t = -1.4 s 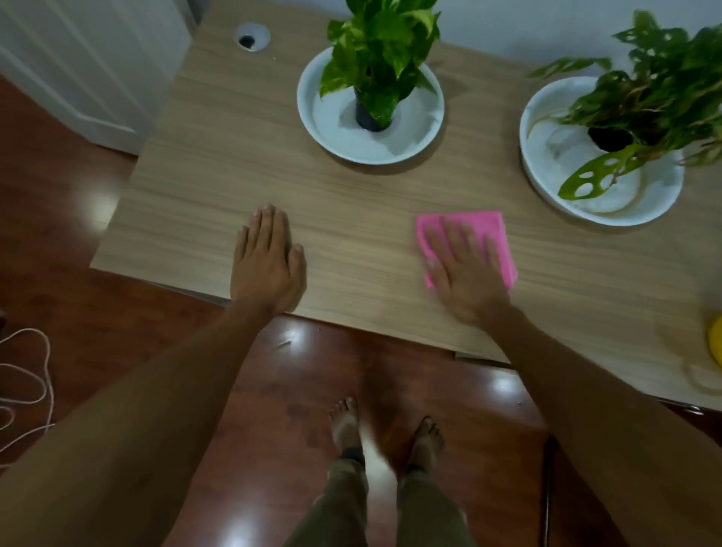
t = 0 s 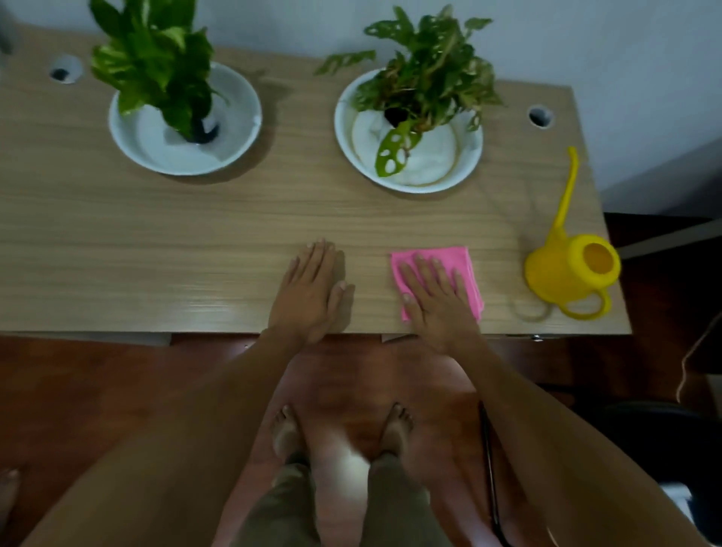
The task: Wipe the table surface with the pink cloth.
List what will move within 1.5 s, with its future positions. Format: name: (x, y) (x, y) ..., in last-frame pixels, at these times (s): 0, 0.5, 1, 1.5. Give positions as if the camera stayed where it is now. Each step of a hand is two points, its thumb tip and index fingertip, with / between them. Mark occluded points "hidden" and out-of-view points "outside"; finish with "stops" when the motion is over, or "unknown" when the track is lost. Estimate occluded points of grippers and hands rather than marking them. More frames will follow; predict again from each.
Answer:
pink cloth: (437, 283) (493, 273) (509, 295) (481, 279)
left hand: (339, 282)/(329, 247) (438, 276)/(419, 246) (483, 254)/(481, 259) (461, 236)/(454, 248)
right hand: (410, 294)/(406, 262) (493, 273)/(475, 262) (545, 237)/(498, 260) (506, 263)/(494, 261)

